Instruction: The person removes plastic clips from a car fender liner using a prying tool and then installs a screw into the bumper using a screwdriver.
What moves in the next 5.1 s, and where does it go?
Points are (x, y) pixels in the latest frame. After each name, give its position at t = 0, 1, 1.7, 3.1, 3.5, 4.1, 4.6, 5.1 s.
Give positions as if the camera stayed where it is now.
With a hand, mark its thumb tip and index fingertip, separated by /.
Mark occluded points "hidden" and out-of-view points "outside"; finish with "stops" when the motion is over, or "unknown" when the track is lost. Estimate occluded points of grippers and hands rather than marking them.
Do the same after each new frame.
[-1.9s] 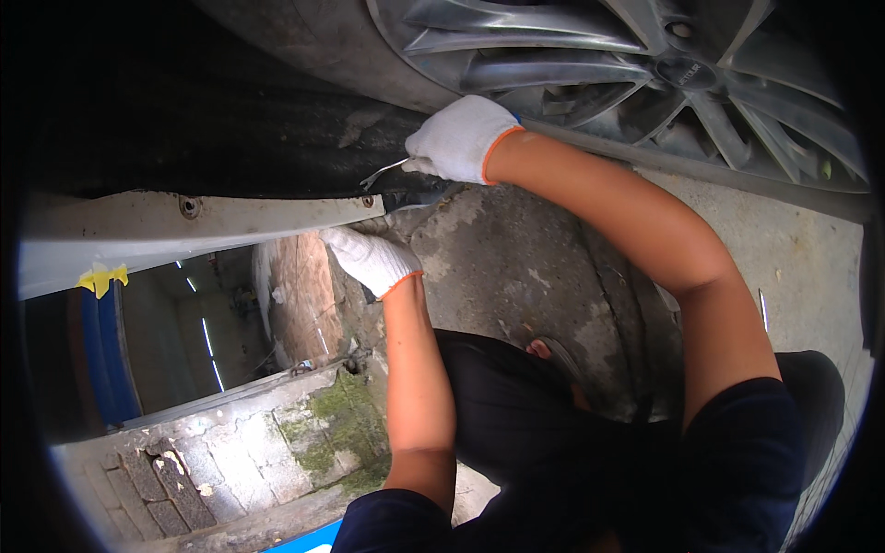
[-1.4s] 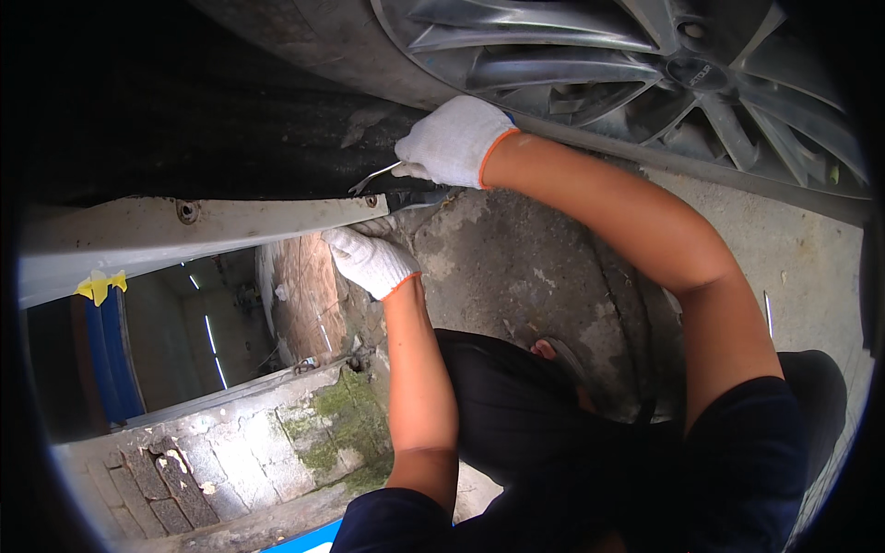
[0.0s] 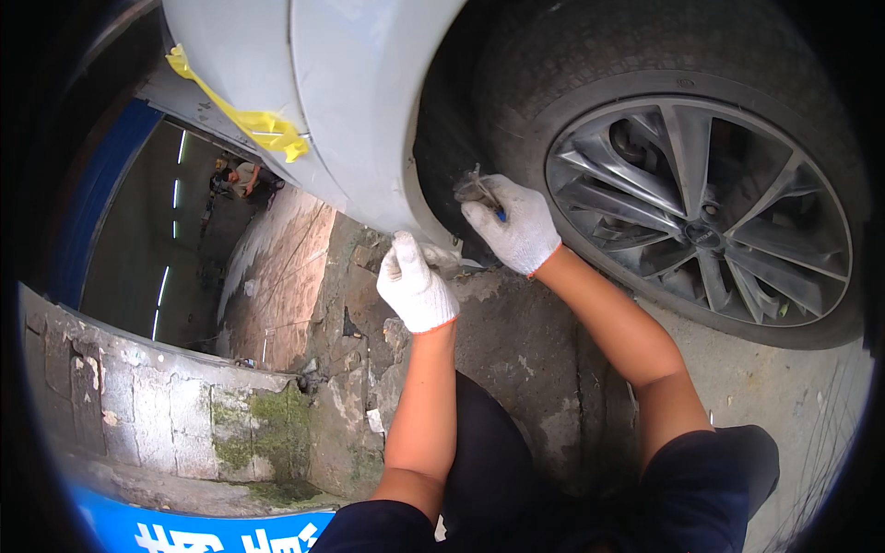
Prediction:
blue-handled clip prying tool: (491, 202) (605, 114) (565, 217) (765, 372) stops
long screwdriver with green and yellow handle: hidden hidden hidden (712, 444) (720, 442) (713, 434) (710, 432) (714, 420)
left hand: (396, 238)/(425, 258) (439, 226)/(481, 204) (529, 220)/(543, 222) (646, 383)/(639, 382) (641, 376)/(637, 374) (647, 374)/(641, 369) (647, 370)/(643, 369) (646, 363)/(649, 358)
right hand: (463, 209)/(472, 198) (493, 138)/(531, 70) (549, 230)/(564, 234) (704, 474)/(714, 470) (713, 463)/(720, 456) (703, 455)/(712, 447) (699, 457)/(702, 451) (714, 445)/(722, 426)

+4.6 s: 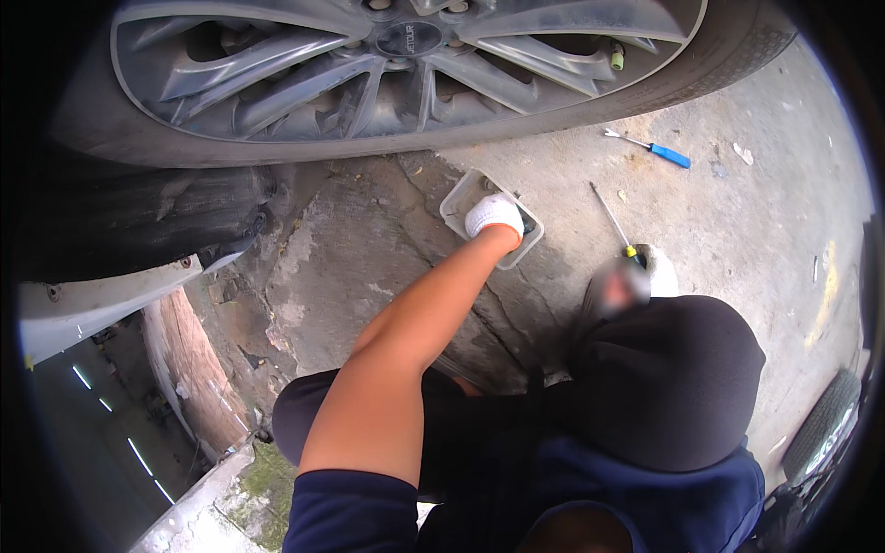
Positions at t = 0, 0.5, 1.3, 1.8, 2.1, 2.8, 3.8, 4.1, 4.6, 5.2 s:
long screwdriver with green and yellow handle: (624, 238) (615, 227) (498, 187) (298, 223) (315, 227) (276, 223) (265, 221) (198, 245) (180, 272) (174, 247)
small metal screw: hidden (489, 222) (368, 179) (188, 267) (218, 264) (212, 249) (168, 254) (79, 294) (60, 294) (74, 265)
left hand: (506, 215)/(503, 215) (479, 217)/(480, 209) (340, 154)/(346, 134) (179, 271)/(179, 256) (208, 271)/(203, 254) (200, 258)/(202, 241) (157, 270)/(161, 249) (76, 309)/(66, 283) (62, 316)/(52, 282) (63, 345)/(59, 263)
right hand: (627, 270)/(629, 260) (635, 255)/(630, 230) (553, 211)/(531, 174) (339, 218)/(335, 199) (349, 206)/(363, 211) (305, 220)/(305, 197) (306, 224)/(288, 193) (253, 246)/(226, 212) (235, 281)/(208, 241) (201, 257)/(202, 218)

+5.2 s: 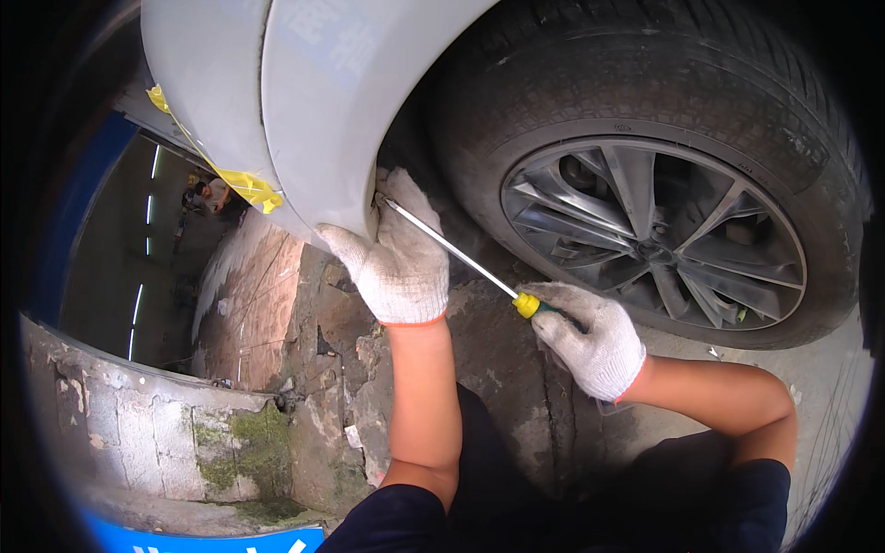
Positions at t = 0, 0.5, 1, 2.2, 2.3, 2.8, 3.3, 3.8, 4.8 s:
long screwdriver with green and yellow handle: (495, 281) (513, 283) (555, 243) (493, 310) (493, 311) (480, 312) (473, 307) (485, 297) (488, 277)
small metal screw: (382, 198) (393, 205) hidden (404, 238) (404, 237) (397, 232) (369, 208) stops
left hand: (315, 232)/(351, 172) (316, 238)/(355, 169) (347, 228)/(382, 184) (380, 232)/(400, 211) (380, 232)/(398, 217) (370, 224)/(391, 218) (355, 207)/(370, 191) (312, 223)/(353, 158) (312, 233)/(362, 160)
right hand: (532, 310)/(519, 279) (556, 315)/(538, 300) (566, 293)/(552, 291) (519, 356)/(519, 332) (519, 358)/(516, 336) (507, 358)/(505, 325) (490, 351)/(503, 314) (510, 345)/(522, 303) (522, 323)/(532, 283)

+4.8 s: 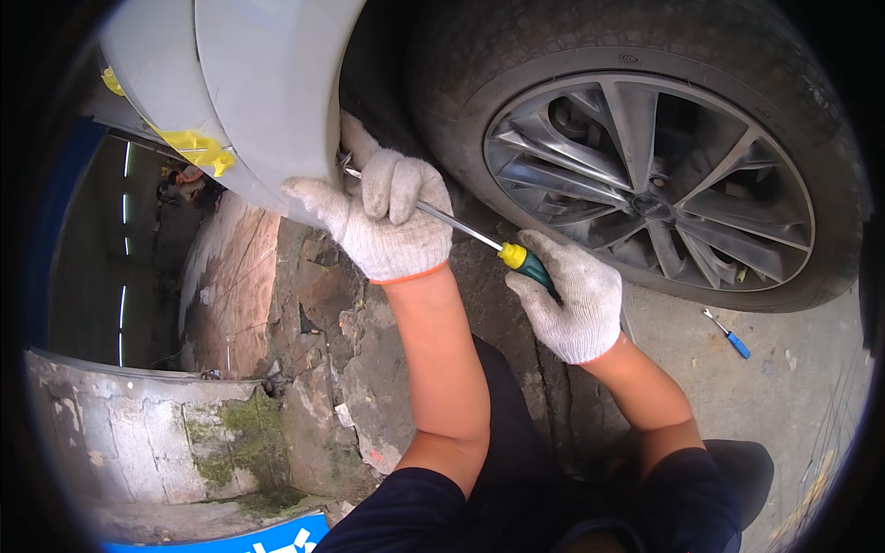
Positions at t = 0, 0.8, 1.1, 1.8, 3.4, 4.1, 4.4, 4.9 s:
long screwdriver with green and yellow handle: (474, 234) (466, 240) (464, 241) (455, 247) (460, 249) (462, 242) (464, 239) (467, 236)
small metal screw: (344, 165) (352, 153) (353, 152) (347, 152) (341, 153) (344, 154) (348, 145) (348, 146)
right hand: (514, 284)/(523, 240) (502, 288)/(508, 259) (504, 286)/(506, 259) (518, 284)/(488, 286) (480, 292)/(508, 252) (495, 290)/(512, 252) (492, 292)/(513, 257) (493, 285)/(520, 249)

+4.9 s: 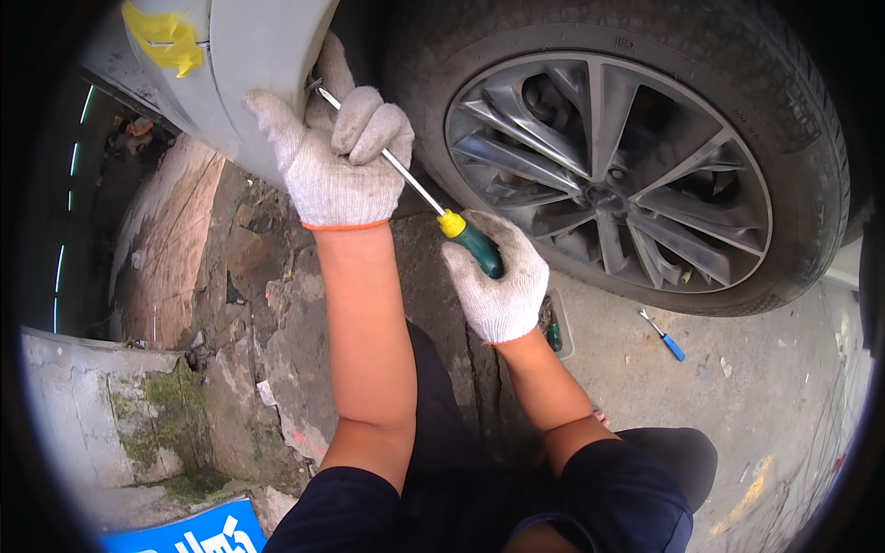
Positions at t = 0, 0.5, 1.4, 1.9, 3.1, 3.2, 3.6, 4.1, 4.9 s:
long screwdriver with green and yellow handle: (422, 192) (422, 190) (417, 201) (415, 199) (402, 205) (404, 205) (403, 202) (415, 193) (401, 196)
left hand: (230, 119)/(319, 37) (229, 113)/(309, 32) (231, 121)/(312, 45) (232, 113)/(307, 32) (237, 108)/(315, 43) (234, 110)/(313, 39) (231, 113)/(309, 38) (231, 114)/(313, 38) (321, 98)/(374, 146)
right hand: (439, 251)/(472, 218) (451, 258)/(449, 228) (446, 262)/(458, 229) (448, 256)/(453, 233) (453, 257)/(428, 250) (469, 241)/(416, 261) (457, 247)/(420, 258) (456, 247)/(459, 222) (430, 265)/(444, 237)

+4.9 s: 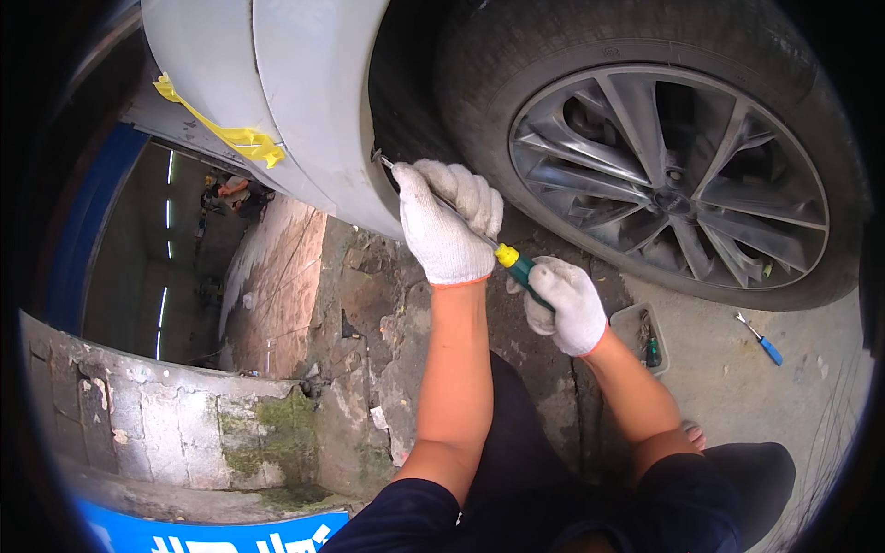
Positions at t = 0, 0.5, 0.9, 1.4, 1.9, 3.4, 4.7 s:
long screwdriver with green and yellow handle: (476, 234) (482, 229) (494, 220) (505, 215) (504, 209) (512, 193) (496, 177)
left hand: (389, 164)/(441, 196) (387, 154)/(434, 192) (386, 150)/(434, 184) (390, 146)/(439, 182) (390, 142)/(437, 178) (384, 131)/(432, 161) (389, 186)/(433, 170)
right hand: (512, 291)/(526, 264) (546, 262)/(537, 256) (534, 275)/(549, 239) (561, 262)/(548, 253) (541, 256)/(557, 216) (549, 234)/(552, 190) (534, 213)/(542, 167)

